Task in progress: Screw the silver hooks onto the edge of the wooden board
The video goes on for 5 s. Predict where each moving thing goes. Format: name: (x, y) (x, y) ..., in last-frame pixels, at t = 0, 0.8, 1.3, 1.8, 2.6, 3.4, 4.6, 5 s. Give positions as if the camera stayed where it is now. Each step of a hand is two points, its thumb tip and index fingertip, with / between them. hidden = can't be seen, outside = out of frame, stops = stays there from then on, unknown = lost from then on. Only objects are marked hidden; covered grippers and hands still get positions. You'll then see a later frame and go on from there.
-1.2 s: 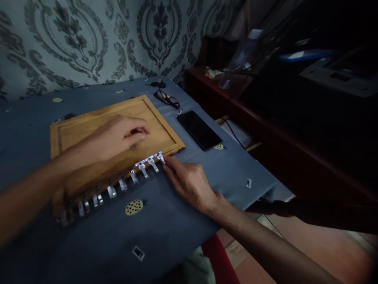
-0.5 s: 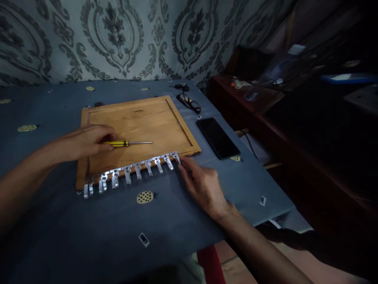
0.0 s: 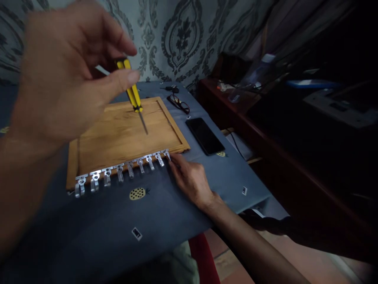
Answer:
yellow and black screwdriver: (135, 99) (167, 130) (167, 131) (167, 131) (169, 132) (170, 133) (167, 133) (170, 133)
left hand: (136, 76)/(140, 52) (172, 113)/(177, 111) (173, 116)/(176, 113) (173, 115)/(176, 112) (175, 121)/(177, 110) (177, 117)/(179, 119) (177, 116)/(179, 119) (177, 121)/(173, 117)

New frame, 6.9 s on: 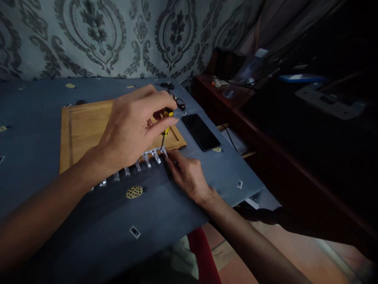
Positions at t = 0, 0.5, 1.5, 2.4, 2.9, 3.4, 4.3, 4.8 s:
left hand: (174, 117)/(178, 114) (172, 116)/(175, 117) (179, 113)/(182, 116) (170, 111)/(184, 109) (168, 109)/(182, 107) (168, 110)/(177, 108) (170, 114)/(172, 108) (170, 114)/(169, 115)

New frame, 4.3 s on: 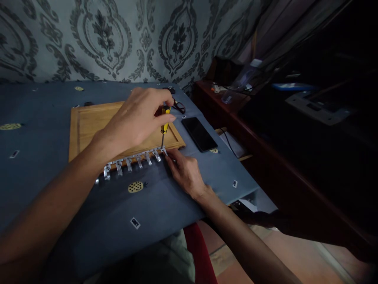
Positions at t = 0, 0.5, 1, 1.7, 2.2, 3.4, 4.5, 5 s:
left hand: (170, 116)/(172, 111) (170, 116)/(169, 117) (171, 115)/(172, 119) (171, 118)/(170, 121) (168, 117)/(169, 118) (167, 120)/(174, 117) (172, 119)/(166, 123) (170, 118)/(167, 119)

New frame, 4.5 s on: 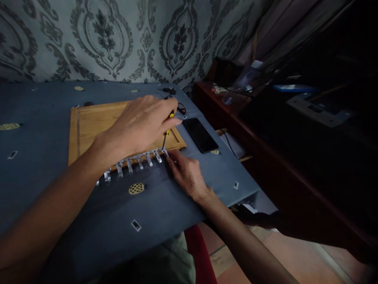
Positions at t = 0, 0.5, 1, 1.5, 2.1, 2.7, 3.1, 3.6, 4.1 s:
yellow and black screwdriver: (167, 132) (166, 132) (168, 131) (168, 130) (167, 131) (165, 131) (166, 142) (166, 134) (167, 135)
left hand: (174, 120)/(167, 124) (172, 119)/(169, 120) (172, 120)/(169, 123) (171, 119)/(168, 122) (172, 121)/(169, 124) (178, 118)/(165, 128) (190, 117)/(175, 120) (186, 114)/(171, 119) (185, 117)/(173, 119)

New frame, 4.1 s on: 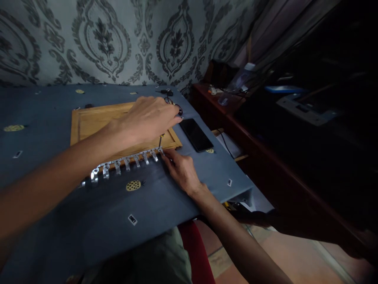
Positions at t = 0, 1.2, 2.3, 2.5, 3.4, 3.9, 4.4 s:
yellow and black screwdriver: (162, 135) (160, 140) (160, 133) (159, 141) (160, 143) (163, 133) (163, 136)
left hand: (178, 117)/(168, 119) (173, 80)/(181, 105) (170, 73)/(176, 104) (175, 72)/(176, 103) (180, 77)/(180, 107) (185, 81)/(185, 109) (190, 101)/(190, 118)

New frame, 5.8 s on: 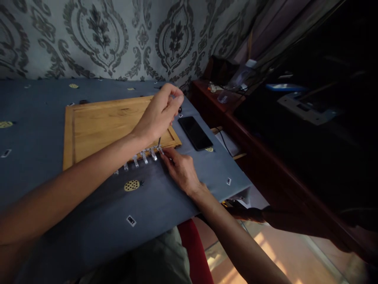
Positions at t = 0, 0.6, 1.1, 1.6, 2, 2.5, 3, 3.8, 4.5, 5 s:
yellow and black screwdriver: (160, 139) (162, 135) (163, 132) (163, 132) (164, 132) (162, 133) (161, 138) (161, 145) (160, 144) (166, 131)
left hand: (180, 96)/(182, 100) (187, 94)/(188, 108) (188, 81)/(187, 108) (184, 86)/(184, 109) (187, 81)/(186, 114) (187, 76)/(186, 114) (189, 80)/(187, 114) (187, 87)/(186, 112) (187, 90)/(188, 111) (191, 101)/(195, 118)

